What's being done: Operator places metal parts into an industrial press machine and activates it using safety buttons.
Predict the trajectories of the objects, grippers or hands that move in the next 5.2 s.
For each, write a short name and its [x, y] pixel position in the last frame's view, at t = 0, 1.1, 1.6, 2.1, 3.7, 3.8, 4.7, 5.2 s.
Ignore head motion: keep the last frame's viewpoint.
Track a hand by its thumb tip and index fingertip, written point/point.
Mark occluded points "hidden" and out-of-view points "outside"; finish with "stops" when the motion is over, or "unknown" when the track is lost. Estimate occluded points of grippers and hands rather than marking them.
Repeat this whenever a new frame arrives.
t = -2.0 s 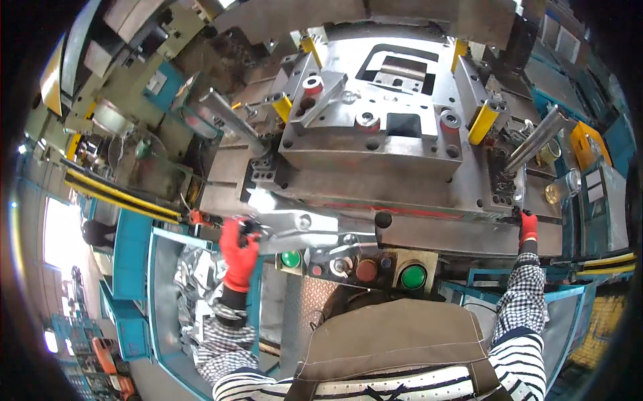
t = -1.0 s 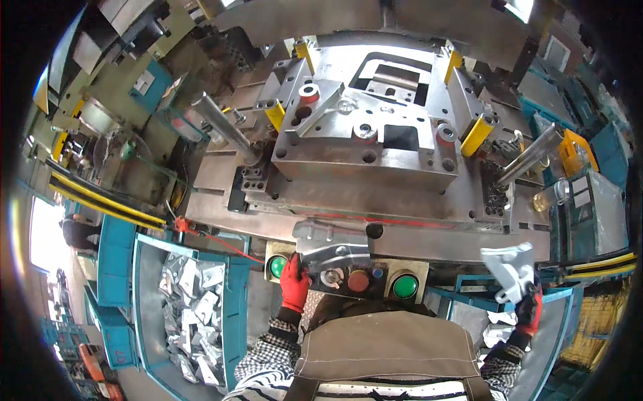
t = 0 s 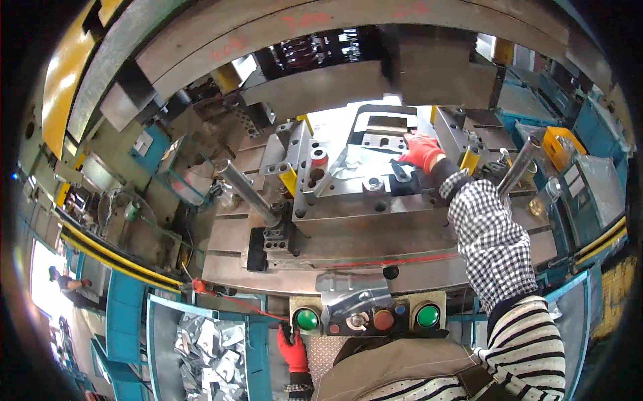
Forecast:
stamped metal bracket: [370, 163] [379, 166] [379, 166] [379, 166] [368, 294] [367, 294] [358, 296] [361, 296]
stamped metal bracket: hidden [509, 214] [509, 214] [509, 214] [513, 212] [513, 212] [409, 170] [380, 161]
left hand: [299, 330]/[281, 321] [303, 321]/[290, 312] [304, 322]/[289, 313] [292, 307]/[285, 301] [336, 314]/[328, 302] [337, 314]/[328, 302] [329, 318]/[317, 301] [333, 319]/[321, 302]
right hand: [399, 158]/[409, 141] [429, 320]/[445, 307] [428, 321]/[443, 309] [428, 319]/[441, 306] [524, 222]/[521, 223] [525, 221]/[521, 222] [471, 178]/[458, 170] [418, 149]/[416, 152]

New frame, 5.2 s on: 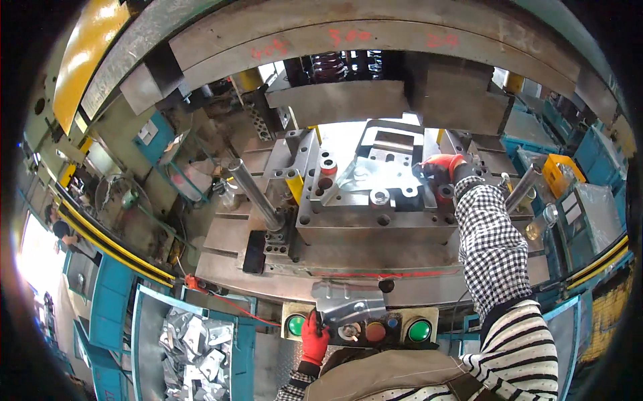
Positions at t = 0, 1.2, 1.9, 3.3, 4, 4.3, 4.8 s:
stamped metal bracket: [380, 176] [372, 181] hidden [354, 169] [341, 308] [347, 313] [343, 313]
left hand: [323, 328]/[313, 311] [291, 325]/[280, 321] [293, 327]/[281, 322] [323, 159]/[322, 141] [324, 329]/[317, 319] [324, 336]/[312, 328] [323, 330]/[310, 315]
right hand: [417, 168]/[415, 170] [416, 334]/[433, 324] [416, 335]/[433, 324] [506, 261]/[501, 257] [506, 253]/[508, 255] [511, 248]/[510, 249] [517, 253]/[516, 256]

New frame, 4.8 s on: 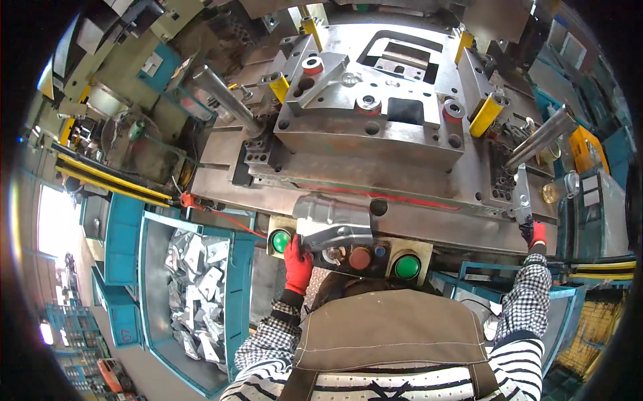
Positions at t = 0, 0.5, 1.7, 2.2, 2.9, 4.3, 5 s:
stamped metal bracket: [522, 196] [521, 193] [403, 82] [387, 91] [379, 98] hidden [369, 87]
left hand: [307, 250]/[295, 232] [299, 247]/[290, 228] [311, 245]/[299, 222] [309, 249]/[296, 224] [276, 241]/[269, 232] [279, 239]/[272, 227] [345, 70]/[337, 54]
right hand: [527, 216]/[525, 219] [540, 211]/[540, 213] [442, 85]/[443, 89] [413, 89]/[432, 76] [407, 272]/[427, 256] [403, 270]/[424, 263] [462, 267]/[467, 264]

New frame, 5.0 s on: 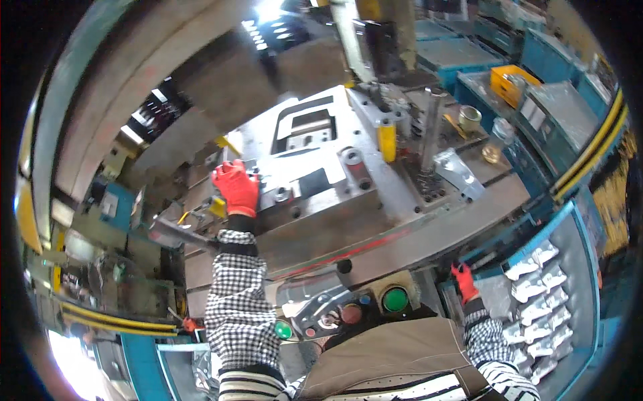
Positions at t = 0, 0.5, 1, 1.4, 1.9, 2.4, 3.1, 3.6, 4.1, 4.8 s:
stamped metal bracket: [286, 170] [259, 196] [327, 295] [320, 306] [322, 300] [323, 303] stops
stamped metal bracket: [458, 172] [458, 176] [468, 169] [507, 202] [334, 183] [291, 169] stops
left hand: [253, 175]/[241, 166] [208, 225]/[198, 206] [302, 321]/[291, 311] [308, 332]/[284, 325] [301, 323]/[283, 309] [303, 323]/[283, 312] [280, 336]/[263, 329] [284, 334]/[269, 326] [284, 332]/[270, 325] [262, 312]/[257, 307]
right hand: [449, 266]/[453, 260] [480, 194]/[478, 193] [486, 177]/[487, 174] [517, 232]/[521, 216] [398, 183]/[396, 172] [315, 150]/[327, 139] [406, 289]/[411, 271] [399, 301]/[413, 281] [399, 300]/[414, 281] [403, 298]/[408, 282]

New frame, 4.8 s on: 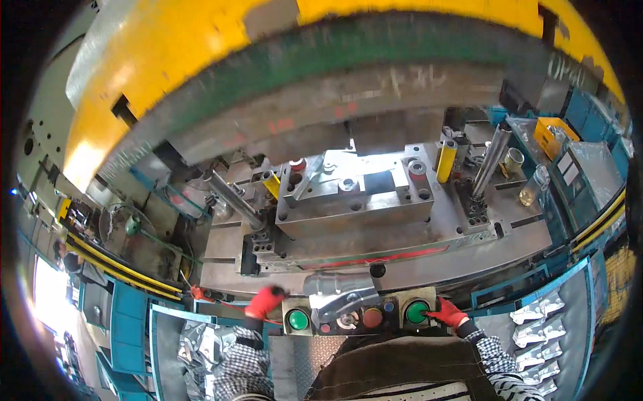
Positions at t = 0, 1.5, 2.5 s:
stamped metal bracket: [354, 166] [358, 295] [365, 280]
left hand: [286, 294]/[281, 288] [331, 310]/[319, 302] [335, 314]/[317, 290]
right hand: [424, 313]/[431, 299] [404, 278]/[405, 263] [388, 292]/[387, 267]

